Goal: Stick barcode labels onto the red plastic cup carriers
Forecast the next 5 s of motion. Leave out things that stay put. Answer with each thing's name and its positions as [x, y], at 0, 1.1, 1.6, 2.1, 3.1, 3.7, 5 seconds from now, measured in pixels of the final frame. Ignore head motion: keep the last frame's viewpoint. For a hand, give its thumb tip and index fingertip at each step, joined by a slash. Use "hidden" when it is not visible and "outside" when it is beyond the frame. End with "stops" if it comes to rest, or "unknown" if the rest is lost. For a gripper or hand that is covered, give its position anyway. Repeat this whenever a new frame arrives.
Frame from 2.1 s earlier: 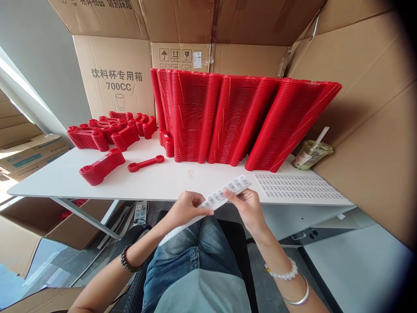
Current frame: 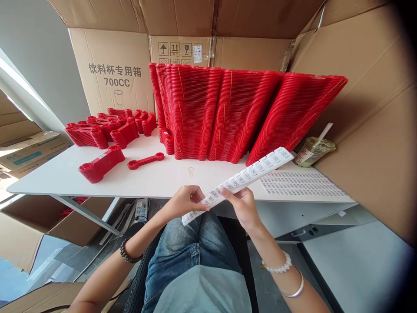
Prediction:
white barcode label strip: [236, 183] [247, 175] [244, 172] [260, 174] [266, 191] [244, 180] [240, 178]
left hand: [212, 210]/[202, 202] [210, 204]/[197, 201] [213, 211]/[205, 207] [206, 206]/[197, 201] [205, 185]/[202, 192] [200, 182]/[196, 185] [200, 183]/[196, 186]
right hand: [219, 187]/[220, 186] [214, 190]/[216, 183] [201, 202]/[203, 199] [215, 190]/[215, 186] [217, 189]/[220, 188] [240, 177]/[241, 172] [299, 165]/[297, 168]

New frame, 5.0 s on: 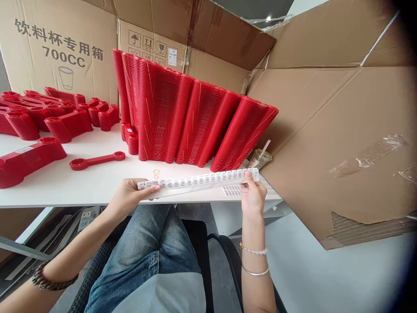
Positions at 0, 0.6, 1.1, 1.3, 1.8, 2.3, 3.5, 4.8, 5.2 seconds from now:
white barcode label strip: [202, 181] [207, 187] [194, 206] [192, 201] [187, 200] [190, 208] [157, 245] [183, 176] [174, 183]
left hand: [163, 186]/[159, 190] [166, 204]/[154, 205] [176, 229]/[170, 223] [179, 222]/[169, 217] [179, 222]/[166, 222] [178, 231]/[163, 227] [182, 219]/[169, 218] [138, 180]/[133, 174] [133, 182]/[123, 173]
right hand: [247, 170]/[246, 173] [257, 171]/[253, 180] [232, 170]/[232, 170] [217, 175]/[215, 173] [181, 197]/[184, 197] [217, 177]/[217, 179] [177, 197]/[180, 200] [223, 175]/[223, 180] [208, 180]/[212, 174]

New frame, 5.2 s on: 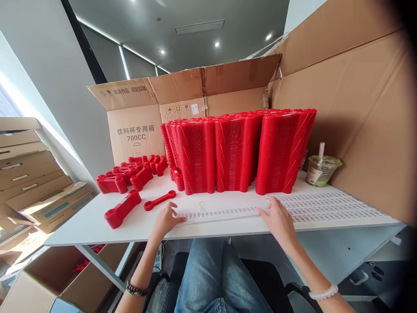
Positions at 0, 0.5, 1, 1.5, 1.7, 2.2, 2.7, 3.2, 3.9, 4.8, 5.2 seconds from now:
rubber band: [202, 207] [203, 203] [203, 201] stops
left hand: [185, 217]/[177, 209] [163, 201]/[159, 200] [163, 201]/[161, 199] [180, 207]/[176, 205] [182, 217]/[178, 215] [182, 219]/[177, 209] [182, 220]/[177, 210] [182, 220]/[176, 212] [182, 220]/[176, 212] [182, 220]/[177, 213] [182, 221]/[183, 218]
right hand: [257, 207]/[259, 199] [197, 205]/[201, 200] unknown

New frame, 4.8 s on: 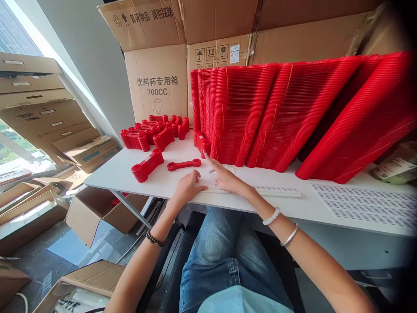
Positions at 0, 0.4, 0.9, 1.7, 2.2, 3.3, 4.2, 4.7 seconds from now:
small bunch of red cup carriers: [184, 164] [184, 164] [184, 164] [185, 163] [188, 155] [299, 231] [289, 225] [290, 224]
small barcode label: hidden hidden hidden [307, 192] [348, 160] outside [299, 223] [293, 221]
small barcode label: hidden hidden hidden [281, 196] [321, 171] hidden [314, 197] hidden
small barcode label: hidden hidden hidden [281, 213] [310, 188] outside [337, 182] hidden
small barcode label: hidden hidden hidden [298, 233] [322, 211] [379, 197] [364, 178] [356, 179]
left hand: [205, 187]/[200, 179] [206, 188]/[206, 185] [207, 189]/[207, 188] [184, 166]/[183, 161] [186, 160]/[187, 160] [281, 236]/[269, 241] [285, 229]/[275, 235] [286, 230]/[276, 236]
right hand: [218, 180]/[204, 153] [218, 184]/[202, 160] [218, 185]/[203, 158] [376, 244]/[306, 194] [389, 195]/[338, 160] [376, 215]/outside [306, 217]/[340, 186] [300, 219]/[329, 197]

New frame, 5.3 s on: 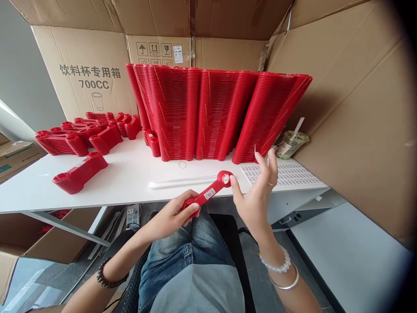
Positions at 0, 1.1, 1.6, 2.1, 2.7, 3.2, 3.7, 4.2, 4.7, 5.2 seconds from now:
small bunch of red cup carriers: [206, 196] [198, 199] [197, 198] [196, 198] [211, 205] [203, 202] [204, 204] [204, 204] stops
small barcode label: [209, 193] [189, 186] [189, 185] [187, 186] [202, 201] [193, 193] [195, 194] [195, 194] stops
small barcode label: hidden [213, 194] [212, 194] [213, 192] [213, 203] [200, 193] [202, 194] [201, 193] stops
small barcode label: hidden [225, 173] [224, 173] hidden hidden [219, 193] [213, 200] [213, 200] [213, 199] [212, 195]
small barcode label: hidden [229, 164] [224, 167] [238, 158] [253, 156] [231, 164] [223, 171] [221, 172] [221, 171] [222, 159]
left hand: [201, 203]/[200, 210] [206, 203]/[204, 210] [206, 203]/[204, 209] [205, 204]/[204, 208] [206, 219]/[204, 223] [209, 215]/[204, 226] [212, 214]/[202, 227] [212, 214]/[202, 227] [211, 214]/[202, 227] [208, 214]/[200, 225]
right hand: [231, 175]/[254, 151] [219, 189]/[229, 165] [219, 190]/[224, 171] [212, 184]/[224, 166] [232, 180]/[252, 156] [225, 188]/[232, 166] [217, 195]/[223, 173] [216, 195]/[222, 175] [217, 194]/[222, 174] [213, 188]/[224, 159]

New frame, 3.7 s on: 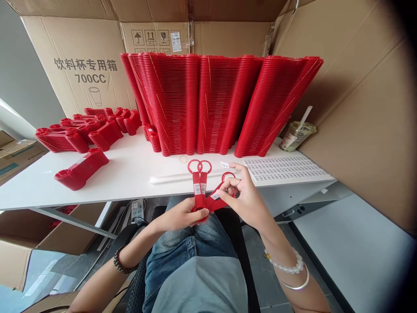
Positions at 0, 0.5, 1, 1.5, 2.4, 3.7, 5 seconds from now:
small bunch of red cup carriers: [206, 198] [205, 198] [205, 197] [203, 196] [206, 197] [144, 166] [163, 169]
small barcode label: [197, 189] [196, 189] [196, 189] [193, 188] [196, 189] [131, 168] [147, 168]
small barcode label: [203, 189] [203, 188] [203, 188] [200, 187] [203, 188] [138, 169] [154, 164]
small barcode label: [215, 195] [214, 195] [214, 194] [213, 189] [213, 192] [145, 164] [168, 160]
small barcode label: [225, 165] [223, 166] [223, 165] [223, 152] hidden [169, 166] [181, 168]
left hand: [214, 209]/[204, 221] [213, 208]/[204, 221] [213, 209]/[204, 221] [210, 209]/[202, 220] [210, 210]/[203, 218] [151, 162]/[153, 170] [169, 174]/[173, 186]
right hand: [219, 189]/[225, 167] [218, 190]/[224, 168] [219, 188]/[224, 168] [215, 182]/[226, 152] [217, 186]/[223, 159] [167, 154]/[172, 164] [182, 160]/[184, 166]

